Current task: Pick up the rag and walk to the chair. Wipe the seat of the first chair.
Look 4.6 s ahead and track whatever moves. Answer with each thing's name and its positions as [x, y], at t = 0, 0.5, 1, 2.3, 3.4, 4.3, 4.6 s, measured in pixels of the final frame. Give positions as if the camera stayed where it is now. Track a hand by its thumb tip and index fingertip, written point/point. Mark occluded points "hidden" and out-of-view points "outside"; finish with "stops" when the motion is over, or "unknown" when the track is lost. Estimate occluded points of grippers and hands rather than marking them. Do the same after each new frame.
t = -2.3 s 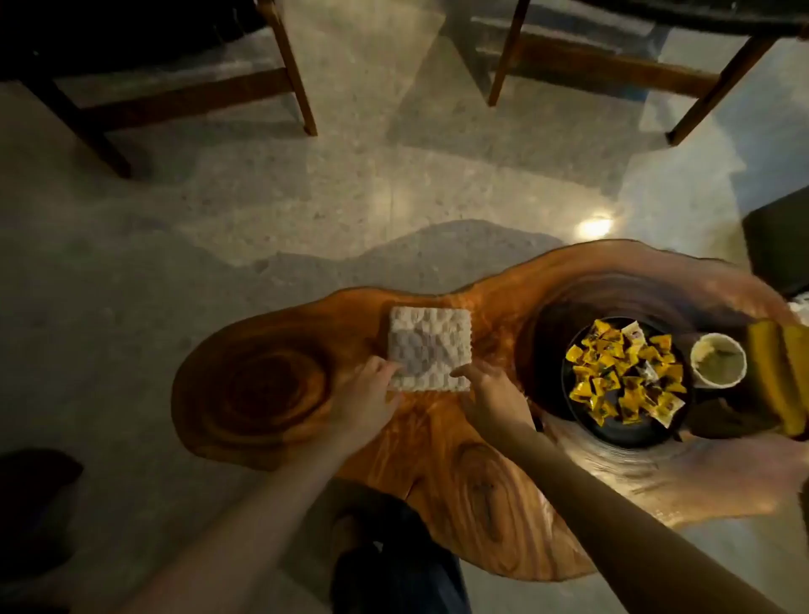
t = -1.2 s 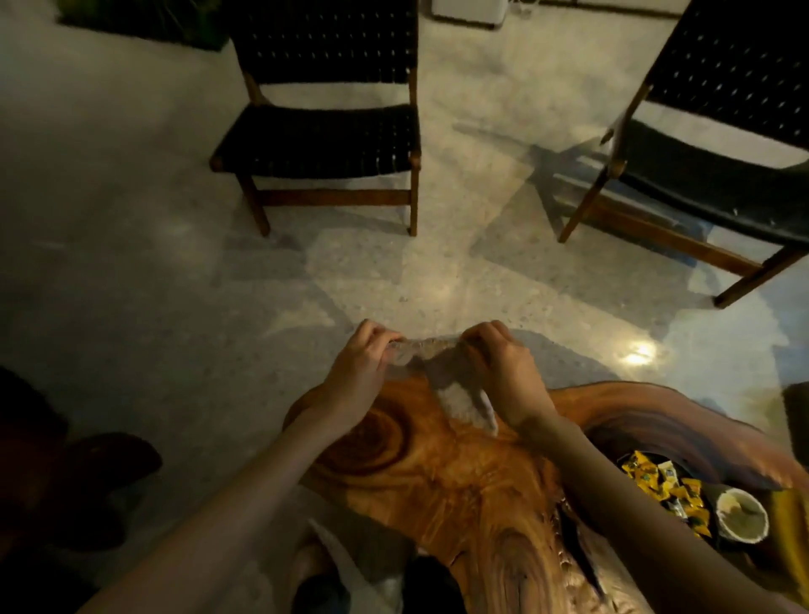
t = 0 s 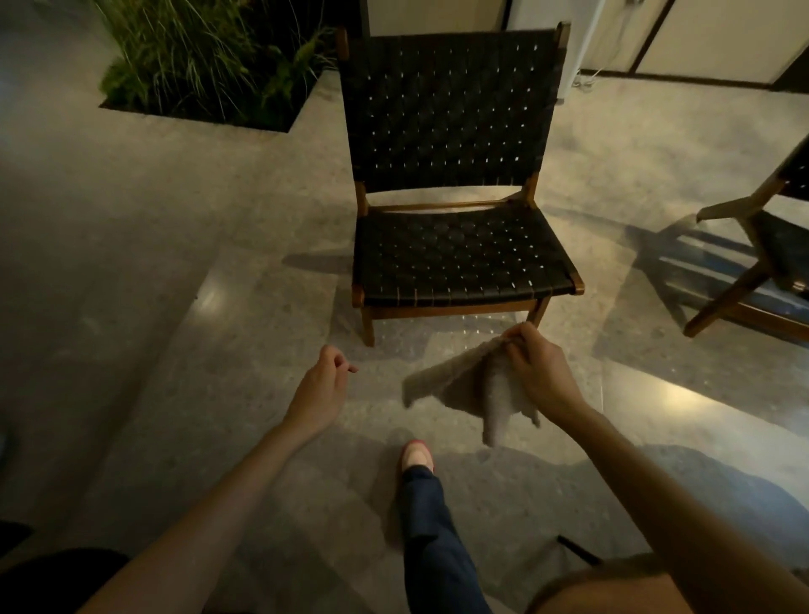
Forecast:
beige textured rag: [478, 385] [434, 224] [395, 213] [415, 270] [382, 265] [383, 217] [386, 236]
left hand: [346, 358]/[346, 364] [430, 245]/[431, 209] [356, 198]/[361, 199] [385, 246]/[382, 229] [350, 253]/[352, 243] [361, 236]/[360, 226] [358, 236]/[357, 226]
right hand: [507, 339]/[499, 339] [450, 192]/[439, 192] [425, 169]/[414, 169] [449, 261]/[466, 255] [365, 267]/[368, 248] [367, 214]/[372, 206] [374, 236]/[376, 224]

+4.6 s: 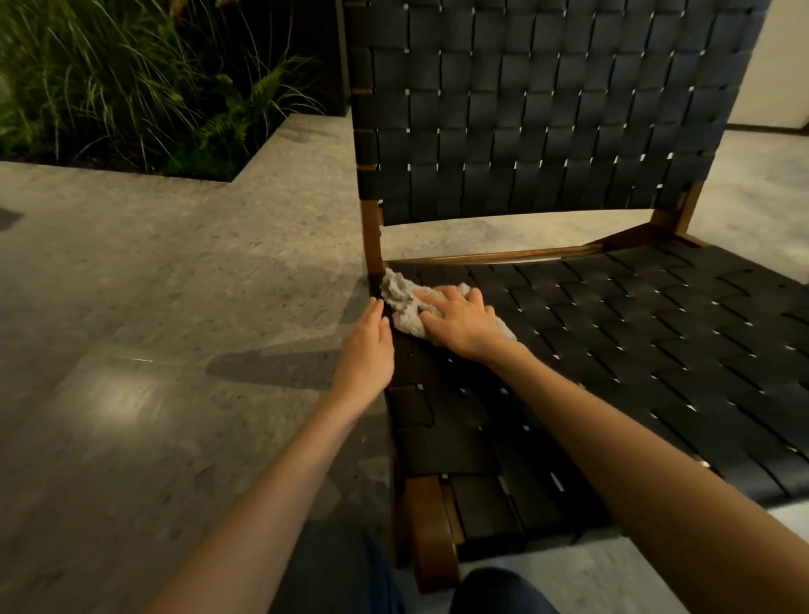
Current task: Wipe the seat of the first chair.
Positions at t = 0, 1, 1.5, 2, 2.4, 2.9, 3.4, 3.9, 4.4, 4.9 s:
beige textured rag: [442, 310] [479, 311] [468, 275] [506, 363] [613, 413] [531, 311] [535, 272] [592, 364] [725, 416] [591, 295]
left hand: [389, 315]/[380, 291] [419, 310]/[409, 287] [419, 308]/[411, 285] [417, 311]/[411, 293] [488, 342]/[481, 318] [478, 316]/[471, 292] [482, 303]/[477, 280] [487, 315]/[482, 294] [569, 349]/[556, 325] [554, 314]/[541, 286]
right hand: [419, 312]/[418, 286] [447, 307]/[451, 284] [446, 272]/[453, 254] [483, 364]/[475, 335] [571, 407]/[567, 369] [505, 309]/[506, 283] [514, 266]/[515, 250] [564, 365]/[554, 333] [678, 405]/[664, 365] [566, 293]/[565, 269]

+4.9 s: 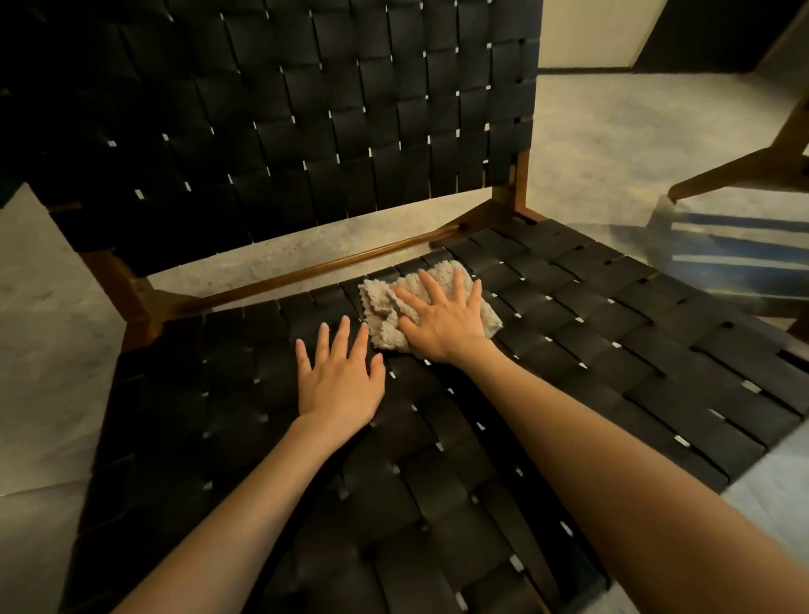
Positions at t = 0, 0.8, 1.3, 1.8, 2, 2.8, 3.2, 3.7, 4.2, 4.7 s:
beige textured rag: [426, 308] [476, 323] [634, 413] [542, 317] [503, 273] [574, 273] [738, 342] [660, 442] [651, 352] [645, 308]
left hand: [377, 349]/[363, 313] [388, 336]/[373, 304] [477, 380]/[454, 347] [468, 342]/[451, 309] [458, 322]/[445, 289] [460, 328]/[445, 294] [537, 380]/[517, 341] [480, 413]/[468, 374] [470, 398]/[460, 359] [448, 367]/[441, 333]
right hand: [397, 313]/[395, 281] [448, 326]/[443, 297] [587, 408]/[585, 360] [505, 317]/[507, 281] [471, 276]/[473, 247] [545, 275]/[550, 247] [695, 335]/[712, 295] [591, 458]/[594, 394] [584, 358]/[594, 316] [587, 315]/[597, 277]

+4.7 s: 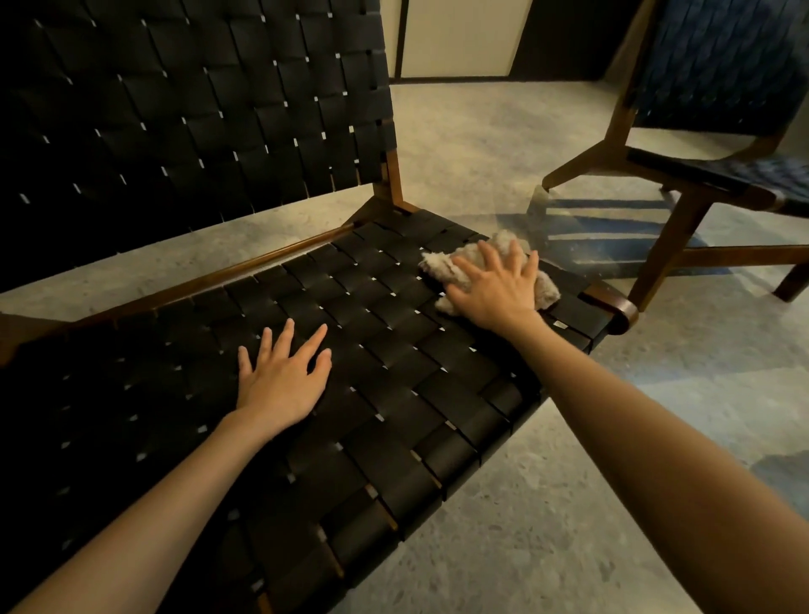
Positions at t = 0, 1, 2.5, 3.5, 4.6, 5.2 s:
beige textured rag: [490, 273] [424, 248] [199, 309] [313, 330] [286, 434] [313, 502]
left hand: [327, 347]/[321, 318] [288, 318]/[280, 290] [157, 350]/[139, 320] [140, 397]/[134, 363] [149, 469]/[148, 422] [134, 478]/[139, 438]
right hand: [447, 285]/[454, 253] [389, 254]/[393, 229] [157, 319]/[156, 296] [278, 343]/[278, 311] [228, 458]/[234, 402] [250, 530]/[248, 460]

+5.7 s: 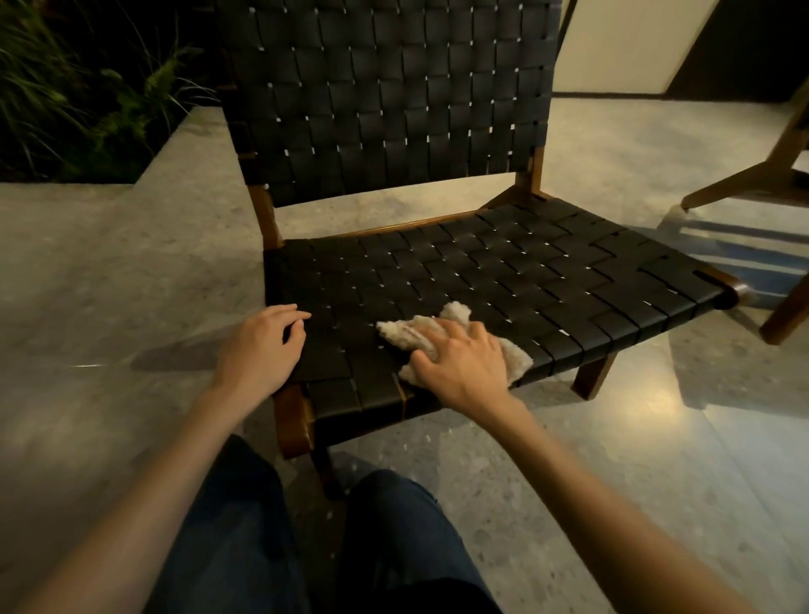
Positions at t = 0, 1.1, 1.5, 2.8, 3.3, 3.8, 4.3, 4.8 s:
beige textured rag: [455, 347] [317, 300] [407, 278] [317, 244] [445, 226] [505, 207] [382, 242] [288, 249]
left hand: [301, 317]/[308, 307] [270, 301]/[261, 280] [288, 274]/[282, 256] [292, 256]/[278, 229] [397, 250]/[396, 232] [416, 242]/[417, 223] [346, 261]/[332, 242] [271, 299]/[272, 277]
right hand: [414, 345]/[413, 315] [283, 298]/[286, 273] [377, 277]/[383, 256] [294, 238]/[301, 232] [418, 221]/[428, 220] [482, 200]/[498, 204] [363, 237]/[358, 230] [258, 250]/[254, 237]

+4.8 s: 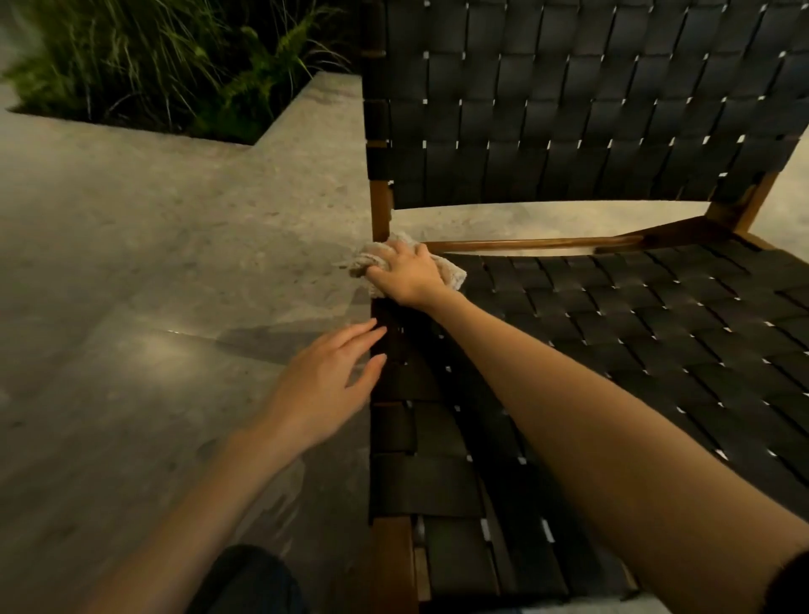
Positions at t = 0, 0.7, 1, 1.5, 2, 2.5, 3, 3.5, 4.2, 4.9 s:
beige textured rag: [404, 267] [436, 511] [452, 588] [425, 552] [471, 569] [483, 592] [646, 564] outside outside outside
left hand: [384, 350]/[387, 315] [344, 424]/[365, 373] [374, 440]/[396, 391] [283, 484]/[320, 437] [343, 538]/[379, 481] [364, 548]/[395, 487] [534, 560]/[539, 496] outside outside outside
right hand: [371, 265]/[368, 245] [368, 535]/[347, 464] outside/[362, 586] outside/[356, 596] [429, 590]/[433, 515] outside/[429, 561] [587, 608]/[614, 523] outside outside outside

